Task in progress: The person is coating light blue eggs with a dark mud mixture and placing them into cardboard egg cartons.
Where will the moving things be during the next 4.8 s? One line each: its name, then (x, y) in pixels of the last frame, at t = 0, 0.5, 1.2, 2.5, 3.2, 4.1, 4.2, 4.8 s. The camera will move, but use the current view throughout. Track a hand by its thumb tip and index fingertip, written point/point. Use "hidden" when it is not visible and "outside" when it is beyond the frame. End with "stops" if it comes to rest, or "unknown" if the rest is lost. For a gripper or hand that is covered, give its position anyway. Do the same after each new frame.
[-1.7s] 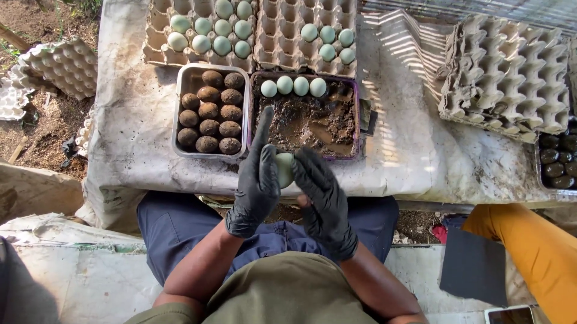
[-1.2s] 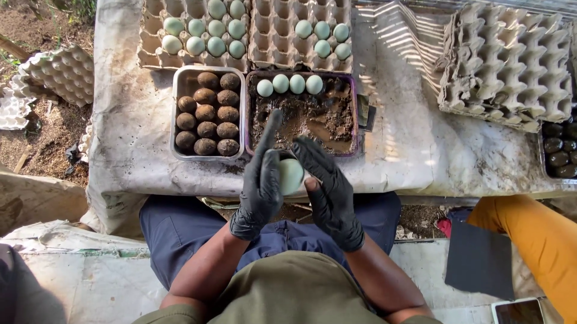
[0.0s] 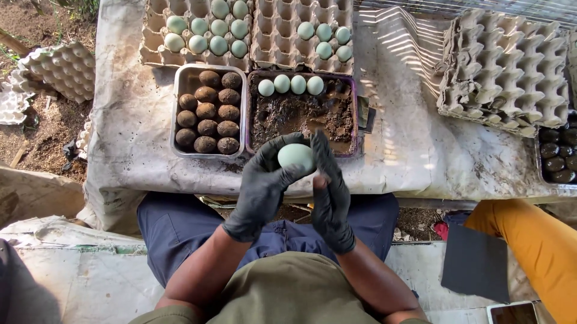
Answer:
dark green sandpaper piece: (313, 148) (313, 146) (314, 144) (302, 147) (320, 154) (317, 160) (314, 164) (308, 175)
left hand: (307, 164)/(296, 136) (308, 168)/(290, 136) (315, 168)/(302, 132) (290, 137)/(294, 117) (315, 179)/(297, 121) (315, 181)/(306, 132) stops
right hand: (309, 164)/(319, 143) (326, 163)/(310, 144) (324, 159)/(315, 140) (299, 170)/(298, 144) (313, 161)/(315, 144) (319, 164)/(319, 143) (319, 177)/(311, 149) (317, 201)/(296, 174)

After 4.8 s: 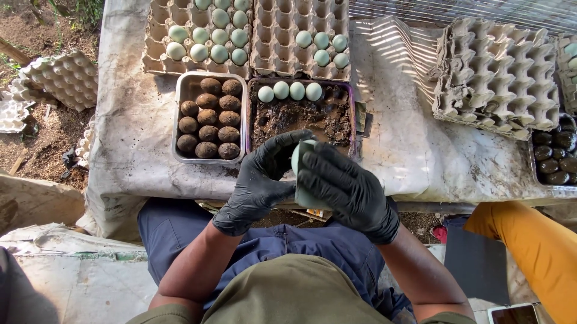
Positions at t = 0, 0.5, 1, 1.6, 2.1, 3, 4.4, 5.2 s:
light blue egg: (302, 157) (305, 162) (301, 166) (301, 154) (297, 153) (291, 128) (297, 135) (297, 134)
dark green sandpaper piece: (308, 177) (318, 154) (314, 165) (304, 183) (308, 176) (309, 128) (306, 120) (309, 119)
left hand: (314, 181)/(307, 134) (313, 186)/(304, 133) (313, 196)/(303, 138) (308, 177)/(301, 130) (312, 184)/(298, 127) (302, 138)/(294, 105) (308, 158)/(291, 108) (307, 160)/(292, 105)
right hand: (317, 203)/(297, 176) (326, 192)/(312, 159) (324, 184)/(308, 159) (327, 180)/(313, 158) (325, 195)/(297, 176) (326, 149)/(301, 121) (326, 148)/(304, 111) (320, 142)/(309, 112)

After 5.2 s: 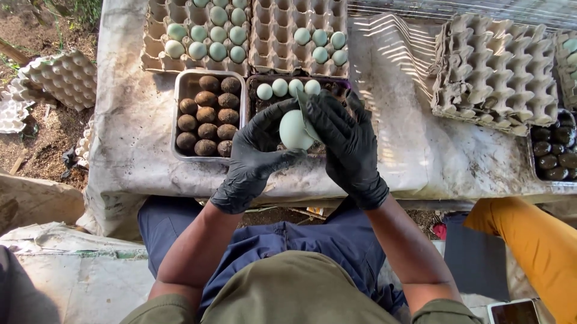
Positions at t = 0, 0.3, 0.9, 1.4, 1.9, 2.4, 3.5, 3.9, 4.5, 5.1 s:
light blue egg: (296, 131) (294, 127) (286, 124) (284, 119) (289, 122) (286, 118) (285, 115) (284, 119) (282, 124) (281, 125)
dark green sandpaper piece: (307, 115) (305, 121) (299, 130) (298, 129) (301, 119) (298, 114) (300, 100) (283, 139) (290, 115) (295, 110)
left hand: (306, 156)/(290, 101) (305, 151)/(292, 99) (299, 149)/(283, 96) (297, 139)/(280, 87) (306, 147)/(284, 94) (286, 116)/(286, 99) (305, 134)/(282, 88) (304, 129)/(287, 91) (301, 127)/(290, 97) (307, 139)/(290, 99)
right hand: (319, 138)/(308, 109) (333, 145)/(303, 114) (328, 151)/(295, 127) (323, 148)/(293, 123) (326, 143)/(299, 114) (322, 135)/(298, 103) (320, 131)/(298, 108) (341, 108)/(319, 97) (314, 124)/(295, 95) (340, 119)/(330, 95)

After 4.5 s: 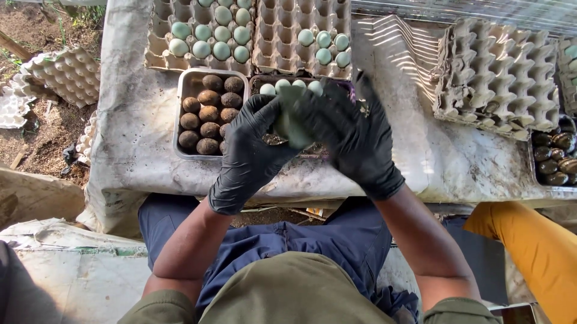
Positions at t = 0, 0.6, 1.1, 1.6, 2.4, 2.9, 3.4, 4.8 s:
light blue egg: (287, 124) (285, 125) (283, 103) (282, 113) (282, 112) (282, 111) (293, 117) (297, 108)
dark green sandpaper piece: (294, 115) (300, 110) (326, 91) (296, 117) (284, 126) (300, 115) (322, 88) (292, 143)
left hand: (305, 127)/(296, 97) (311, 139)/(296, 99) (304, 121)/(277, 77) (297, 130)/(277, 88) (310, 133)/(295, 94) (302, 134)/(282, 86) (297, 139)/(284, 82) (311, 156)/(295, 86)
right hand: (318, 124)/(300, 95) (344, 120)/(335, 96) (335, 107)/(329, 88) (321, 129)/(310, 91) (360, 105)/(310, 97) (319, 130)/(309, 102) (346, 109)/(333, 79) (337, 133)/(301, 112)

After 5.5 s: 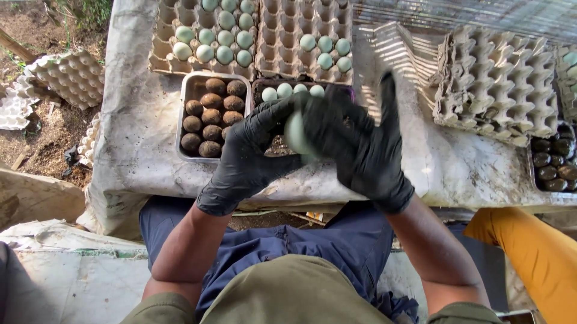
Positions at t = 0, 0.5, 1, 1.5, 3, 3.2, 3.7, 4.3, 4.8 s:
light blue egg: (298, 132) (302, 129) (299, 125) (295, 115) (299, 91) (296, 113) (299, 115) (290, 115) (296, 130)
dark green sandpaper piece: (311, 128) (320, 112) (320, 104) (316, 100) (292, 128) (312, 105) (314, 97) (309, 114) (292, 120)
left hand: (314, 160)/(299, 95) (314, 159)/(299, 91) (309, 155)/(293, 88) (306, 147)/(288, 82) (303, 125)/(285, 74) (311, 135)/(294, 74) (307, 148)/(290, 81) (294, 127)/(289, 93) (289, 127)/(290, 103)
right hand: (339, 139)/(302, 105) (343, 127)/(308, 97) (336, 140)/(306, 98) (341, 137)/(299, 103) (338, 131)/(307, 95) (339, 126)/(310, 90) (333, 124)/(310, 89) (318, 132)/(305, 103) (312, 146)/(287, 133)

